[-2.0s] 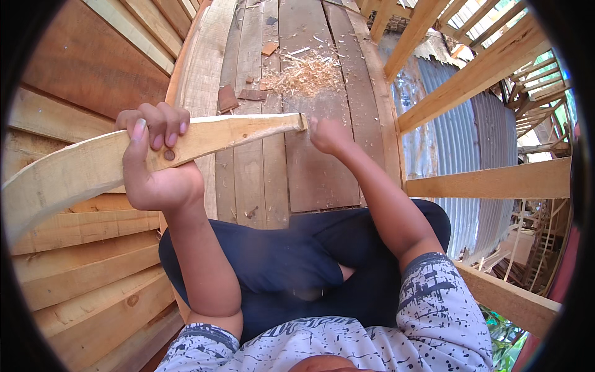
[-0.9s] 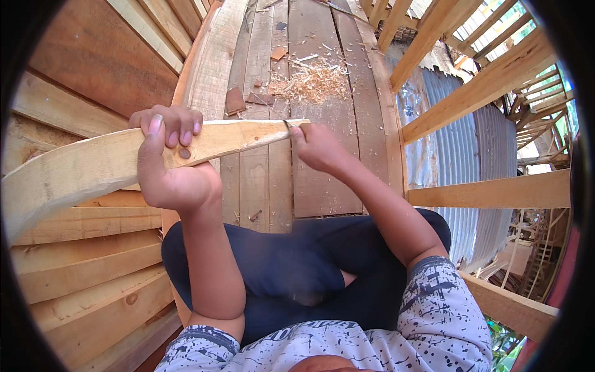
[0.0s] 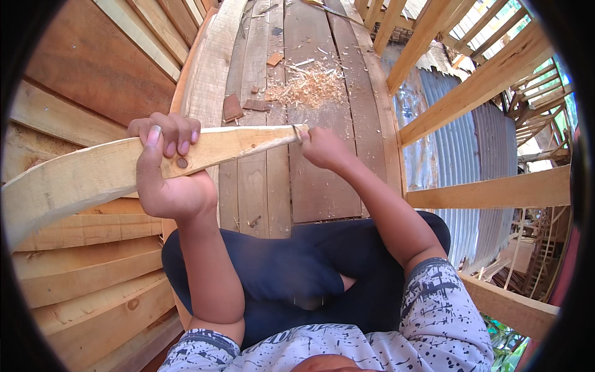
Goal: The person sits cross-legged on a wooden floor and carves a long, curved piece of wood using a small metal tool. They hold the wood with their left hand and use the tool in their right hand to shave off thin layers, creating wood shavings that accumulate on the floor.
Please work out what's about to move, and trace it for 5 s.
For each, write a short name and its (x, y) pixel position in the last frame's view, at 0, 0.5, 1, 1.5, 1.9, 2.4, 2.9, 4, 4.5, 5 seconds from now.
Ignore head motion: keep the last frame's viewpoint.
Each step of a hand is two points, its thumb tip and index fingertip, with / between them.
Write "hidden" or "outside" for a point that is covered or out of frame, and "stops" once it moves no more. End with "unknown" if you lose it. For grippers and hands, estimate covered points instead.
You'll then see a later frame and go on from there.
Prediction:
long curved wooden piece: (167, 158) (169, 158) (179, 157) (177, 162) (177, 155) (178, 160) (176, 154) (174, 152) (171, 159) (155, 145)
thin metal file: (294, 128) (261, 113) (307, 121) (269, 113) (284, 112) (260, 115) (280, 115) (307, 129) (250, 117) (284, 118)
left hand: (154, 136)/(154, 148) (154, 135)/(152, 146) (160, 132)/(158, 145) (163, 133)/(160, 146) (158, 132)/(156, 145) (161, 134)/(159, 144) (156, 129)/(155, 141) (161, 134)/(152, 140) (159, 136)/(149, 142) (165, 129)/(151, 134)
right hand: (302, 131)/(309, 143) (295, 130)/(299, 144) (314, 132)/(321, 139) (306, 134)/(313, 146) (300, 127)/(309, 147) (289, 132)/(296, 149) (290, 132)/(299, 149) (308, 132)/(317, 144) (285, 133)/(296, 148) (298, 132)/(307, 145)

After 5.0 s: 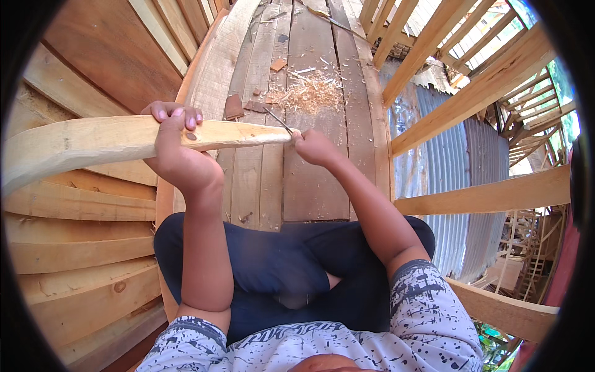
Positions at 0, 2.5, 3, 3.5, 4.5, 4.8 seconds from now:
long curved wooden piece: (156, 135) (213, 96) (213, 96) (213, 96) (184, 90) (192, 79)
thin metal file: (279, 121) (292, 124) (292, 124) (294, 126) (277, 110) (299, 115)
right hand: (291, 135)/(299, 148) (300, 143)/(306, 154) (300, 143)/(305, 154) (300, 143)/(307, 155) (293, 126)/(302, 144) (308, 132)/(315, 152)

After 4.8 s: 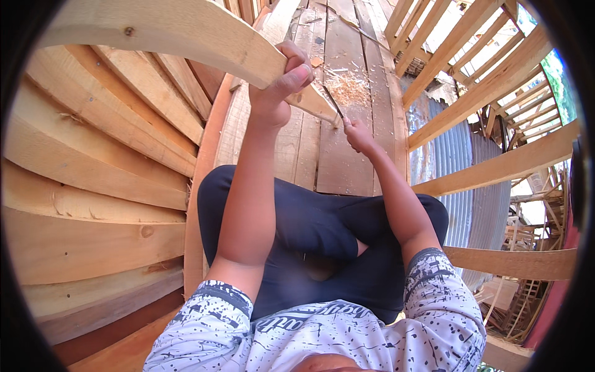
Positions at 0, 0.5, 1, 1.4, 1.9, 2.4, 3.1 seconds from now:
long curved wooden piece: (249, 56) (249, 49) (251, 48) (251, 49) (242, 52) (218, 70) (196, 68)
thin metal file: (334, 102) (328, 103) (330, 103) (331, 103) (317, 92) (315, 94) (330, 103)
left hand: (298, 69)/(284, 76) (293, 75)/(280, 77) (295, 75)/(281, 76) (294, 75)/(280, 76) (292, 73)/(276, 75) (284, 80)/(269, 76) (273, 80)/(255, 72)
right hand: (340, 117)/(345, 136) (341, 118)/(346, 137) (342, 118)/(347, 138) (342, 118)/(346, 138) (329, 107)/(337, 127) (333, 112)/(334, 127) (333, 116)/(336, 124)

